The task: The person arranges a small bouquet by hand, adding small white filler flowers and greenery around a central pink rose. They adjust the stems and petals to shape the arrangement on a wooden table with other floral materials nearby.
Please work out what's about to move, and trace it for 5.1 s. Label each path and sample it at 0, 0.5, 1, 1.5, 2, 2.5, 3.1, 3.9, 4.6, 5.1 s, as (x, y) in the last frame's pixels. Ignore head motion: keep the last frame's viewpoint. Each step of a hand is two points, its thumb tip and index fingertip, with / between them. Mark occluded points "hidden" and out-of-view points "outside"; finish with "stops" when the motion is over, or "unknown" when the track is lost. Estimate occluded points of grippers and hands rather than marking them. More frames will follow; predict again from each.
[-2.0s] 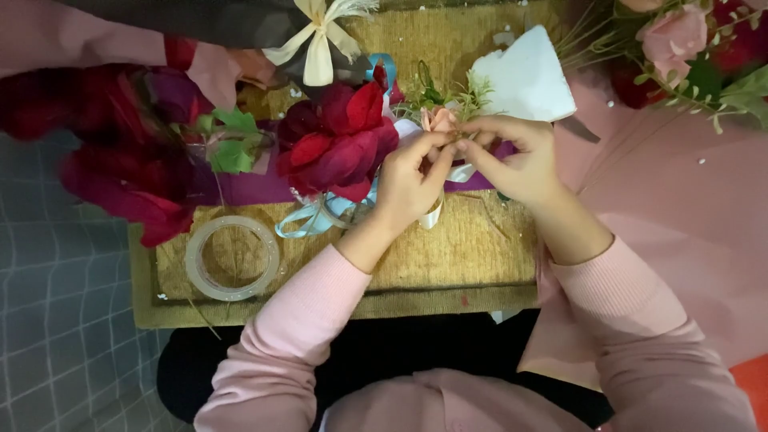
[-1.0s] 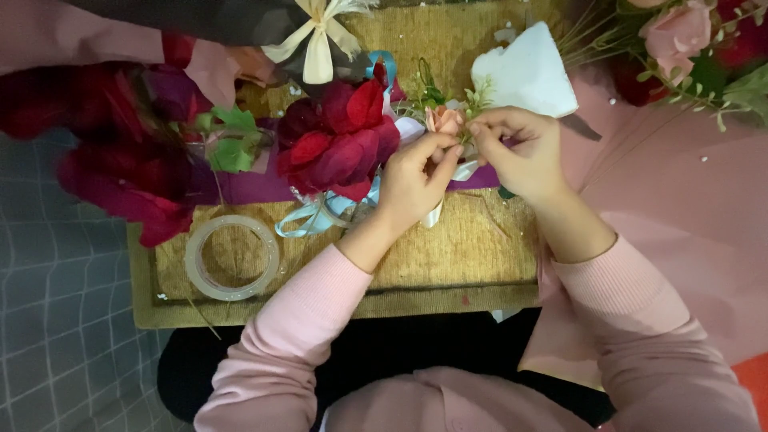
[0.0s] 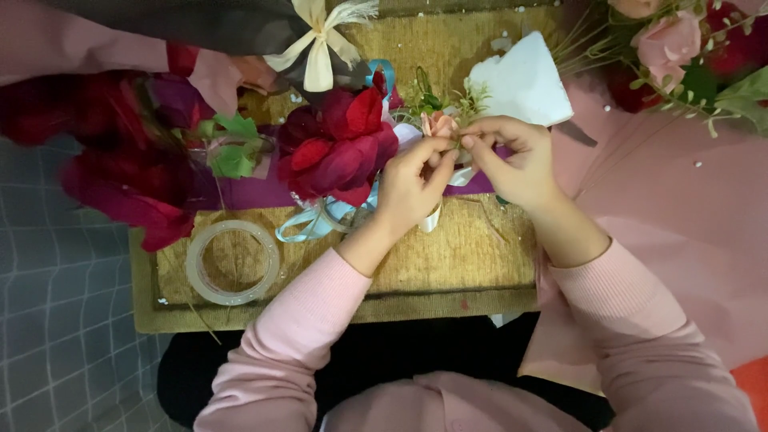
left hand: (454, 154)/(456, 151) (453, 153)/(457, 148) (453, 151)/(457, 148) (453, 149)/(454, 147) (454, 151)/(457, 144) (452, 151)/(456, 150) (452, 150)/(455, 149) (452, 152)/(455, 149) (450, 146)/(456, 143) (442, 139)/(451, 138)
right hand: (462, 137)/(459, 132) (461, 137)/(458, 131) (468, 130)/(460, 133) (460, 140)/(461, 134) (468, 132)/(464, 135) (464, 135)/(462, 132) (470, 129)/(462, 131) (468, 133)/(465, 129) (503, 120)/(495, 117) (474, 130)/(478, 144)

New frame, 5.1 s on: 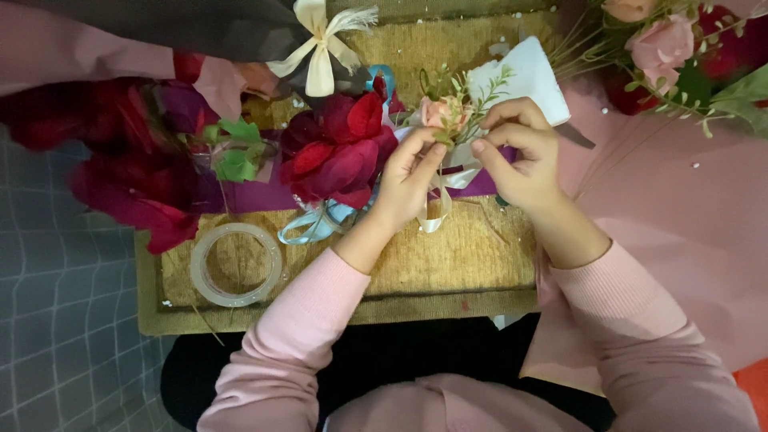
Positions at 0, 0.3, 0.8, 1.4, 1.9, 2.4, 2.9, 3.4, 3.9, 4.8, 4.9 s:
right hand: (474, 135)/(479, 148) (464, 139)/(459, 130) (454, 151)/(452, 141) (461, 138)/(453, 137) (452, 143)/(453, 137) (453, 144)/(456, 136) (454, 145)/(452, 137) (464, 134)/(458, 135) (453, 143)/(455, 140) stops

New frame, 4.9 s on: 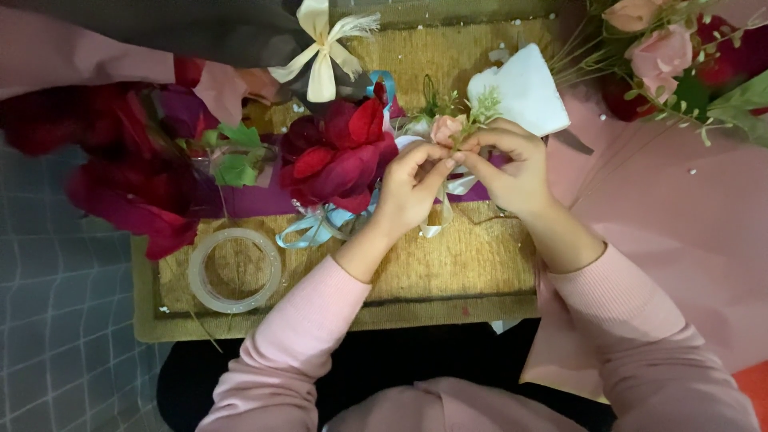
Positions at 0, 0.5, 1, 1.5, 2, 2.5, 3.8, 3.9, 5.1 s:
right hand: (453, 152)/(459, 148) (466, 140)/(459, 139) (460, 148)/(457, 142) (456, 153)/(461, 149) (460, 150)/(461, 149) (475, 136)/(465, 132) (463, 147)/(459, 143) (465, 141)/(460, 140) (458, 142)/(460, 138)

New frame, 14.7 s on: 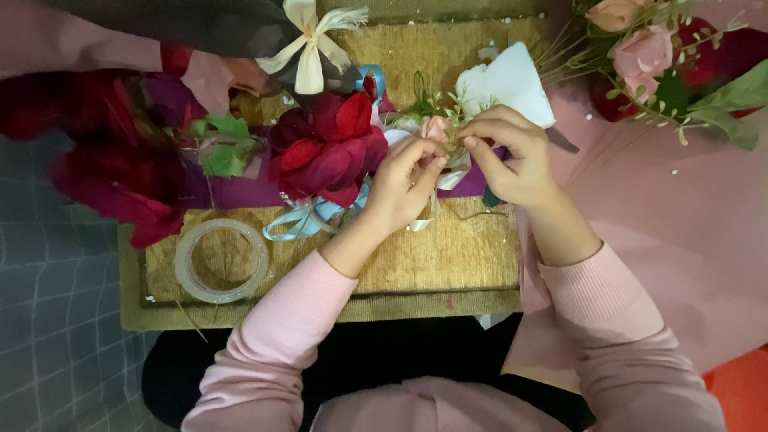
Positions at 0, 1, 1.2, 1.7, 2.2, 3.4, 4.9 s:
left hand: (443, 160)/(442, 159) (439, 158)/(441, 159) (442, 163)/(440, 161) (440, 165)/(439, 167) (436, 145)/(442, 137) (431, 150)/(438, 147) (439, 144)/(442, 137)
right hand: (466, 133)/(460, 134) (462, 156)/(468, 137) (443, 156)/(456, 133) (447, 153)/(450, 152) (444, 153)/(445, 144) (447, 150)/(447, 147) (447, 149)/(452, 143)

